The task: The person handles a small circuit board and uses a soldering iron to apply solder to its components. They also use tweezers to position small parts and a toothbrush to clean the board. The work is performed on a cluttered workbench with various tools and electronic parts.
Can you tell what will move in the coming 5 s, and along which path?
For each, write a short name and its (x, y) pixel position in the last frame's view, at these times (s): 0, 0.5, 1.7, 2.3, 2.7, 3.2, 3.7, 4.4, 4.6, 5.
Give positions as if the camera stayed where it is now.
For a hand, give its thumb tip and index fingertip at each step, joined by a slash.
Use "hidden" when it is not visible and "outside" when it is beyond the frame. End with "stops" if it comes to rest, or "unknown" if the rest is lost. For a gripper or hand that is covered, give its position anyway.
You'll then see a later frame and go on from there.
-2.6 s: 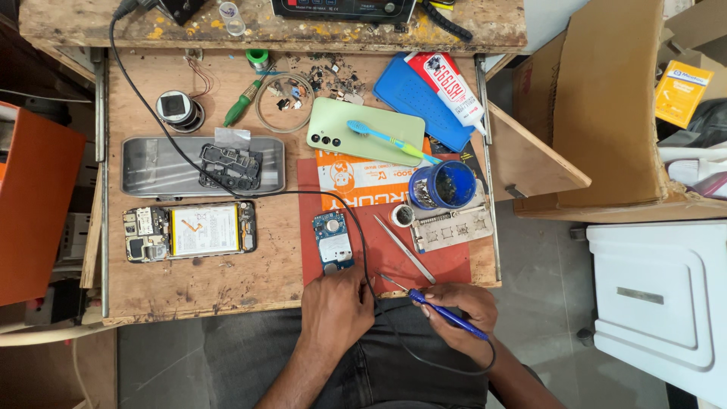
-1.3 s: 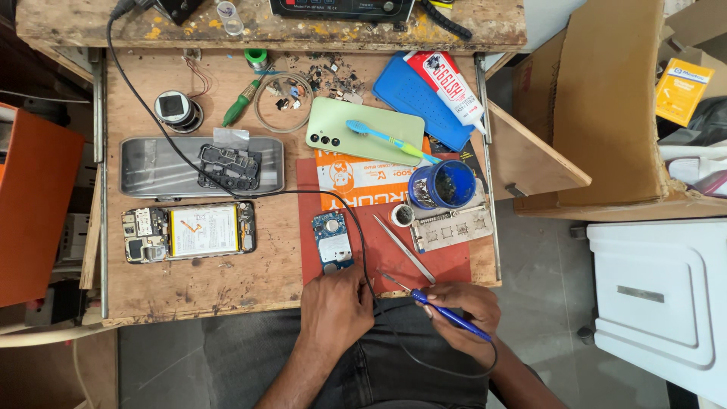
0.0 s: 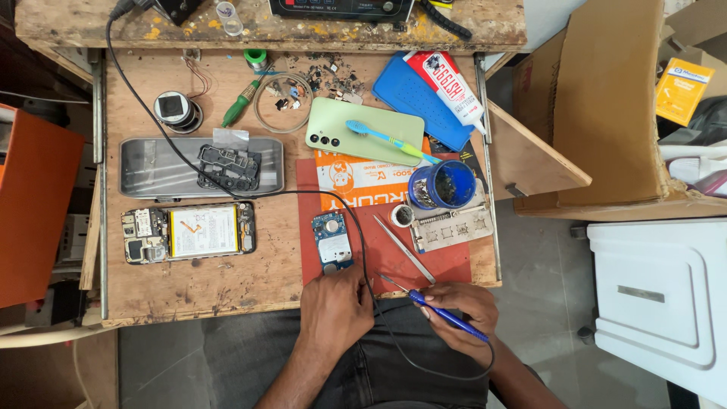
left hand: (362, 284)/(358, 285) (361, 286)/(359, 288) (363, 284)/(359, 286) (363, 284)/(359, 285) (362, 283)/(359, 282) (364, 285)/(358, 283) (370, 279)/(359, 285) (356, 272)/(351, 266) (325, 260)/(323, 256) (305, 265)/(307, 263)

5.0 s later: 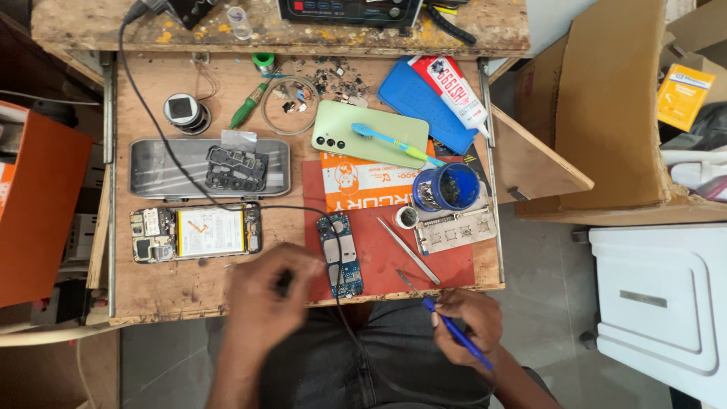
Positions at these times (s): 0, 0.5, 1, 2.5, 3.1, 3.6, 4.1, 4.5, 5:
blue corded soldering iron: (446, 322) (478, 293) (472, 286) (448, 326) (422, 316) (376, 282) (371, 266) (421, 280) (425, 278)
small blue circuit board: (340, 256) (340, 256) (340, 256) (340, 256) (340, 253) (325, 254) (318, 261) (317, 256) (330, 253)
left hand: (311, 263)/(314, 261) (319, 302)/(316, 298) (330, 300)/(324, 301) (332, 277)/(324, 275) (329, 249)/(324, 245) (306, 268)/(299, 262) (286, 302)/(285, 295) (318, 278)/(313, 275) (336, 259)/(332, 256)
right hand: (437, 309)/(443, 307) (482, 289)/(475, 285) (483, 280)/(470, 282) (431, 318)/(437, 313) (388, 325)/(400, 309) (343, 295)/(358, 285) (363, 273)/(356, 263) (391, 292)/(395, 267) (416, 289)/(417, 263)

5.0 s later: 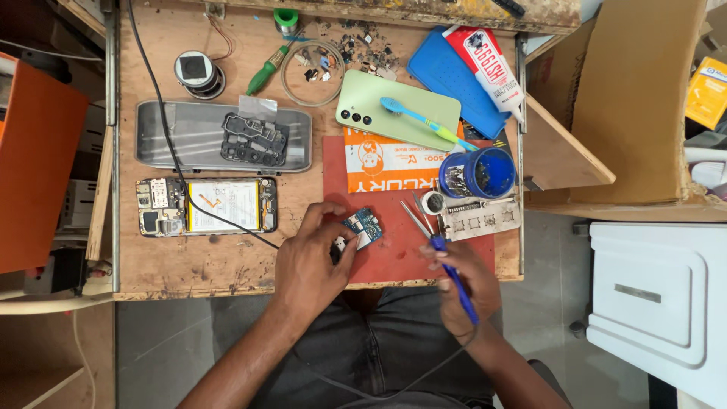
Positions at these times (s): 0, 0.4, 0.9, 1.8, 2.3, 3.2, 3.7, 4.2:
blue corded soldering iron: (450, 268) (404, 269) (409, 250) (429, 269) (436, 276) (432, 282) (433, 281) (466, 251)
small blue circuit board: (350, 237) (342, 240) (345, 254) stops
left hand: (353, 244)/(349, 241) (329, 245)/(321, 243) (338, 257)/(331, 254) (363, 293)/(355, 284) (361, 310)/(369, 292) (372, 320)/(372, 306) (369, 318)/(362, 311) (346, 250)/(337, 246)
right hand: (441, 279)/(440, 253) (373, 288)/(377, 261) (376, 262)/(376, 244) (382, 277)/(395, 288) (391, 287)/(411, 300) (385, 301)/(410, 313) (386, 298)/(411, 309) (486, 301)/(453, 231)

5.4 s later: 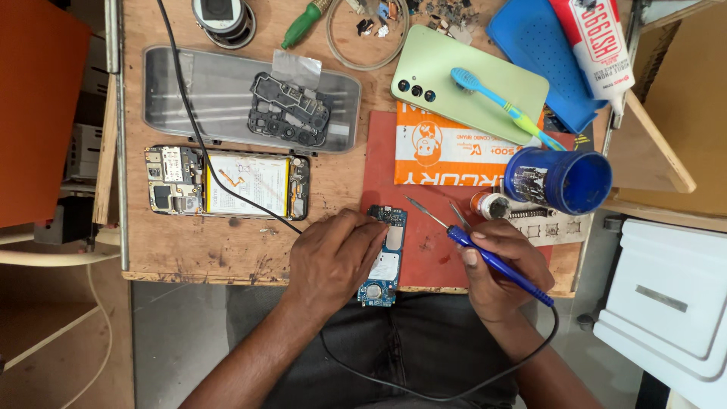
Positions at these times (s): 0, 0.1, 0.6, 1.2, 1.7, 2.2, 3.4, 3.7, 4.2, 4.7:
blue corded soldering iron: (485, 254) (484, 255) (484, 260) (470, 257) stops
right hand: (467, 245)/(480, 237) (467, 244)/(481, 238) (468, 246)/(476, 243) (452, 240)/(458, 237) stops

